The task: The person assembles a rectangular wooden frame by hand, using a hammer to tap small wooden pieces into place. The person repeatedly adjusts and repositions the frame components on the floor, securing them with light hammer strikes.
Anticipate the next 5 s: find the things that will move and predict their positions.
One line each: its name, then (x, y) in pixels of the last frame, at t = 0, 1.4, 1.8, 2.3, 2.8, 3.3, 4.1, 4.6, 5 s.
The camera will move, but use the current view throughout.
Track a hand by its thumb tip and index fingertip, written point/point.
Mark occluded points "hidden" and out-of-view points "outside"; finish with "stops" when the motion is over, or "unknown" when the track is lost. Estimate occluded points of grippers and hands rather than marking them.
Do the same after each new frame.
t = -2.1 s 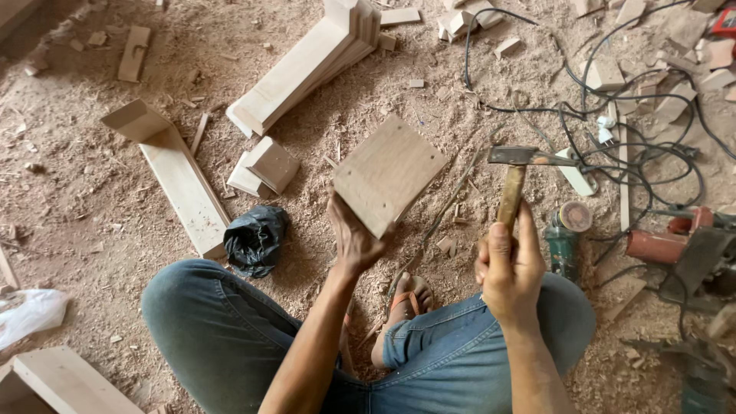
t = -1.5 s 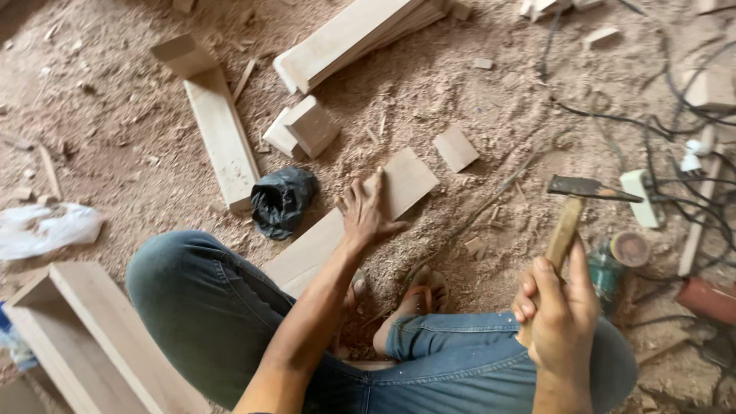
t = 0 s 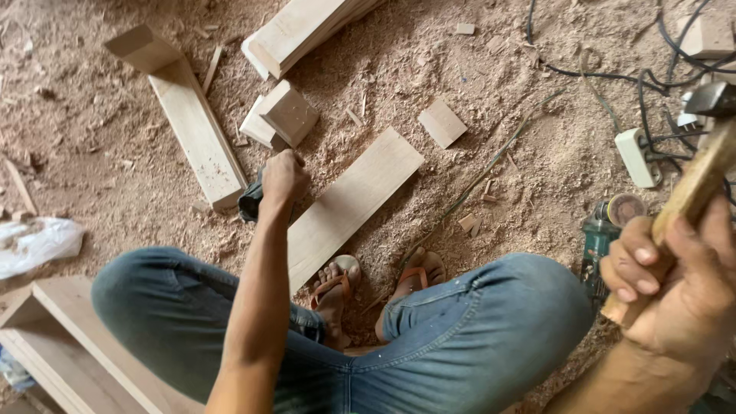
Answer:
hammer with wooden handle: (697, 184) (510, 239) (505, 235) (466, 198) (405, 160) (414, 168) (409, 161) (435, 136) (426, 163)
rectangular wooden frame: (343, 209) (343, 209) (343, 209) (343, 209) (343, 209) (343, 209) (339, 231) stops
left hand: (288, 170)/(297, 169) (266, 199)/(262, 196) (274, 182)/(273, 184) (390, 143)/(388, 142) (388, 161)/(390, 148) (381, 157)/(381, 143) (369, 166)/(368, 186) (369, 161)/(366, 187) (368, 165)/(362, 184)
right hand: (679, 225)/(680, 162) (499, 257)/(510, 239) (491, 252)/(506, 234) (455, 226)/(469, 200) (415, 187)/(418, 156) (423, 191)/(430, 169) (420, 185)/(422, 160) (439, 172)/(446, 144) (429, 182)/(436, 157)

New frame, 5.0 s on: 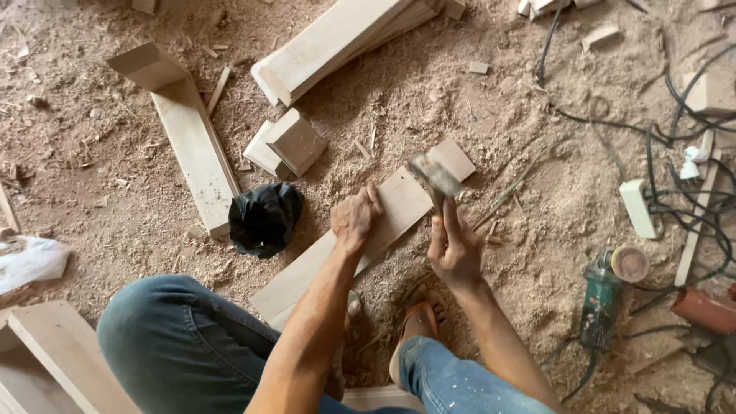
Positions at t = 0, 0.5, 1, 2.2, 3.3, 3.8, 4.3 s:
hammer with wooden handle: (439, 195) (417, 205) (419, 222) (463, 230) (451, 202) (463, 213) (467, 221)
small metal nail: hidden hidden hidden (393, 186) (423, 189) (425, 186) hidden
left hand: (373, 184)/(365, 204) (368, 185)/(364, 186) (277, 217)/(275, 218) (401, 187)/(394, 186) (426, 191)/(419, 183) (411, 194)/(394, 160) (412, 198)/(387, 162)
right hand: (441, 214)/(451, 192) (422, 226)/(424, 198) (426, 248)/(435, 219) (458, 256)/(470, 235) (451, 234)/(464, 210) (460, 232)/(469, 211) (459, 240)/(470, 228)

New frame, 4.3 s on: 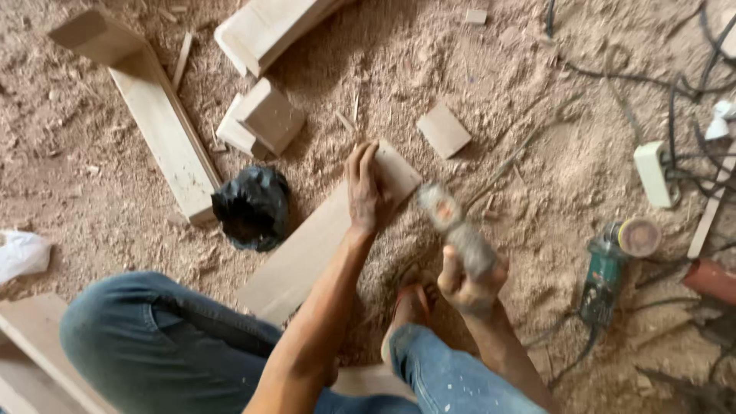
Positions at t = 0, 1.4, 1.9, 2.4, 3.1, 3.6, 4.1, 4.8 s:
hammer with wooden handle: (460, 236) (457, 233) (477, 250) (495, 268) (520, 228) (463, 241) (461, 234) (507, 240)
rectangular wooden frame: (329, 233) (324, 221) (352, 215) (339, 234) (308, 252) (309, 253) (313, 252) (336, 263)
left hand: (405, 193)/(374, 158) (327, 243)/(337, 199) (334, 230)/(353, 175) (334, 213)/(354, 187) (389, 253)/(392, 242) (391, 255)/(393, 246) (390, 253)/(396, 243) (401, 258)/(403, 251)
right hand: (452, 255)/(461, 247) (449, 257)/(465, 235) (466, 276)/(481, 258) (492, 290)/(493, 275) (523, 255)/(522, 228) (472, 269)/(466, 247) (472, 257)/(466, 237) (501, 265)/(501, 250)

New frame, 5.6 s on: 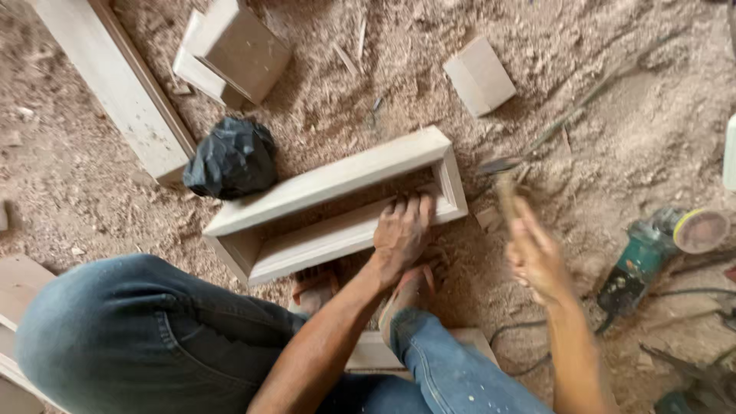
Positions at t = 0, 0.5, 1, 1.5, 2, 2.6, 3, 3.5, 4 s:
hammer with wooden handle: (508, 198) (487, 224) (576, 208) (482, 221) (471, 211) (580, 206) (477, 229) (467, 206) (488, 216)
rectangular wooden frame: (336, 206) (333, 205) (335, 209) (328, 212) (326, 214) (324, 216) (320, 208) stops
left hand: (418, 210)/(422, 196) (418, 215)/(425, 198) (413, 209)/(423, 196) (412, 214)/(420, 200) (420, 205)/(416, 206) (414, 211)/(414, 208) (414, 210)/(415, 205) (414, 210)/(415, 208) (407, 202)/(412, 199)
right hand: (502, 220)/(504, 197) (496, 249)/(507, 206) (562, 238)/(565, 207) (483, 257)/(482, 220) (479, 232)/(481, 203) (563, 239)/(582, 216) (495, 262)/(501, 225) (479, 235)/(479, 206) (485, 255)/(483, 232)

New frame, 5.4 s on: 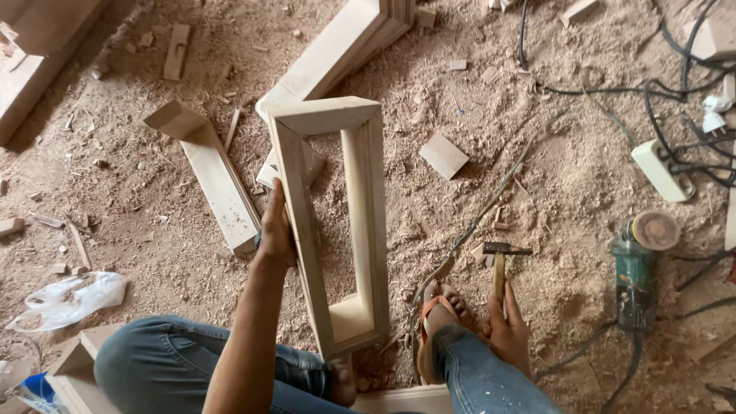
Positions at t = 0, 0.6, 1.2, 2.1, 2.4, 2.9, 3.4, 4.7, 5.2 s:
hammer with wooden handle: (499, 276) (523, 282) (403, 225) (399, 220) (370, 199) (453, 215) (497, 196) (345, 297) (346, 249)
rectangular wooden frame: (331, 228) (345, 198) (327, 211) (326, 206) (327, 211) (329, 136) (333, 104) (341, 204) (344, 208)
left hand: (272, 185)/(309, 200) (235, 165)/(298, 153) (292, 169)/(293, 164) (280, 162)/(292, 167) (280, 164)/(292, 161) (256, 37)/(272, 43) (260, 32)/(270, 44) (309, 156)/(332, 141) (280, 145)/(329, 148)
right hand: (489, 302)/(504, 281) (503, 313)/(509, 270) (432, 281)/(419, 246) (425, 277)/(408, 239) (393, 248)/(381, 201) (448, 264)/(457, 214) (484, 245)/(502, 203) (346, 339)/(303, 296) (389, 288)/(353, 258)

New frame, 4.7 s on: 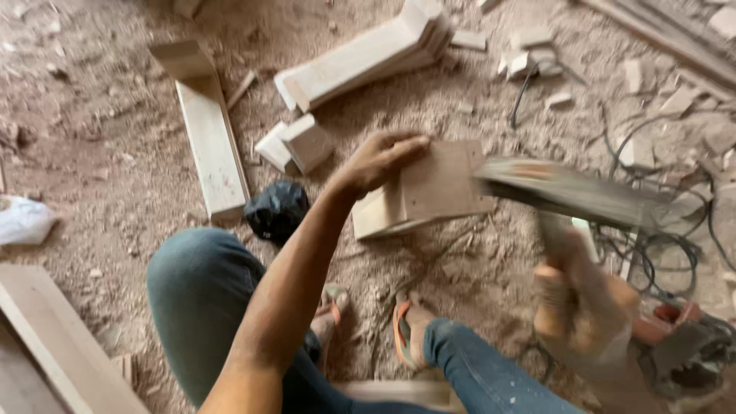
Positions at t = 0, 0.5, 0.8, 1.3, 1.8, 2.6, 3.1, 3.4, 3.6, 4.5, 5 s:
hammer with wooden handle: (558, 228) (449, 221) (475, 181) (488, 232) (455, 195) (559, 305) (553, 300) (552, 293) (543, 285) (520, 282) (509, 262)
rectangular wooden frame: (423, 190) (420, 195) (421, 195) (424, 190) (425, 199) (412, 216) (421, 221) (412, 208) (348, 235) (346, 254) (346, 254)
left hand: (421, 141)/(427, 137) (392, 125)/(416, 142) (384, 140)/(385, 174) (387, 143)/(389, 174) (383, 145)/(393, 168) (389, 167)/(395, 191) (401, 183)/(405, 206) (371, 155)/(369, 197) (357, 186)/(336, 217) (276, 216)/(273, 221) (383, 213)/(386, 209)
right hand: (516, 270)/(528, 221) (474, 261)/(468, 226) (495, 240)/(501, 202) (480, 274)/(485, 228) (476, 254)/(473, 218) (543, 339)/(559, 319) (541, 335)/(554, 313) (537, 324)/(552, 303) (532, 311)/(540, 293) (512, 308)/(520, 293) (499, 288)/(513, 271)

